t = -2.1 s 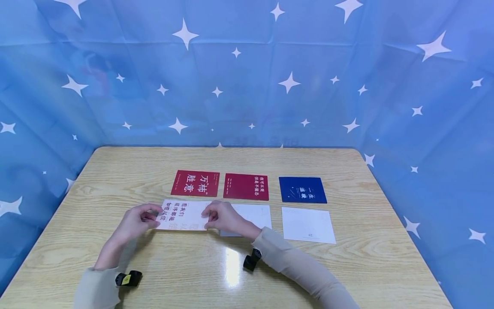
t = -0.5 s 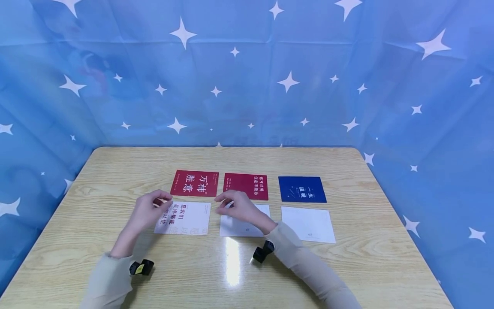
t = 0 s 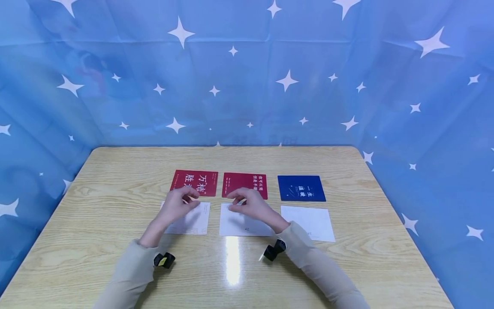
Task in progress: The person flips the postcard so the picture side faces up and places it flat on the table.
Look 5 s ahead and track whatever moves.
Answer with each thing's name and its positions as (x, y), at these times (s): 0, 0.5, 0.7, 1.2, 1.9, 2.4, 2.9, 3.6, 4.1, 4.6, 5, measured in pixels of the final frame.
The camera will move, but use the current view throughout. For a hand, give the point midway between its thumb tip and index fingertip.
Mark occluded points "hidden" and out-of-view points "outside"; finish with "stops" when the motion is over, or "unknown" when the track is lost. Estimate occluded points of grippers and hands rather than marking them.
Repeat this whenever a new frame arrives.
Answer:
white postcard with four uneven lines of dark text: (245, 220) (245, 220) (245, 220) (245, 220) (245, 220) (246, 220) (245, 220) (245, 220) (245, 213) (246, 209) (245, 207)
left hand: (204, 200) (221, 202) (226, 204) (231, 208) (231, 210) (230, 211) (231, 209) (229, 210) (226, 207) stops
right hand: (234, 203) (246, 203) (249, 205) (258, 207) (264, 211) (264, 213) (264, 213) (270, 212) (271, 208) (273, 204) (275, 206)

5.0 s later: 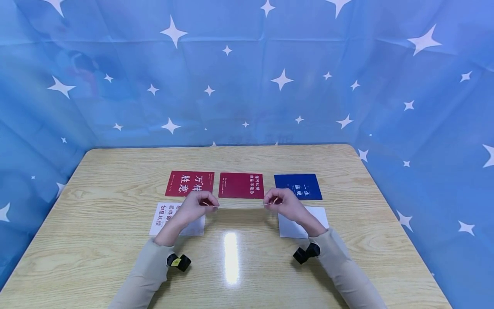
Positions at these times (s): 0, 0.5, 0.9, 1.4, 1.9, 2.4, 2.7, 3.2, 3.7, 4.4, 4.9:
white postcard with four uneven lines of dark text: (242, 207) (242, 205) (241, 208) (242, 214) stops
left hand: (223, 207) (223, 208) (223, 213) (224, 218) (226, 220) (227, 218) (227, 218) (232, 210) (260, 207) (288, 208) (289, 214)
right hand: (272, 206) (275, 207) (270, 211) (270, 219) (269, 222) (267, 223) (267, 223) (273, 216) (292, 210) (319, 211) (327, 212)

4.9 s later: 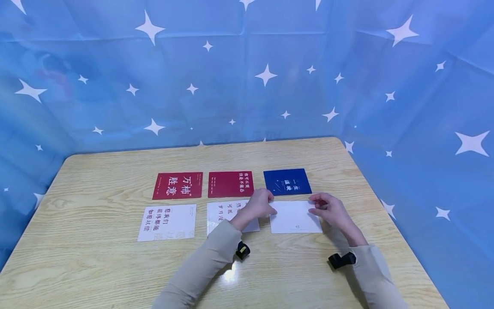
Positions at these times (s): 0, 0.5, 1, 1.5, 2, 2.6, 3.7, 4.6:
white postcard with dense red and gray text: (296, 217) (295, 217) (295, 217) (295, 219) (296, 215) (298, 207) (301, 202) (300, 214)
left hand: (279, 210) (276, 210) (279, 209) (280, 208) (281, 206) (280, 203) (285, 203) (286, 218)
right hand: (317, 206) (316, 207) (315, 207) (319, 209) (325, 211) (328, 209) (332, 204) (328, 217)

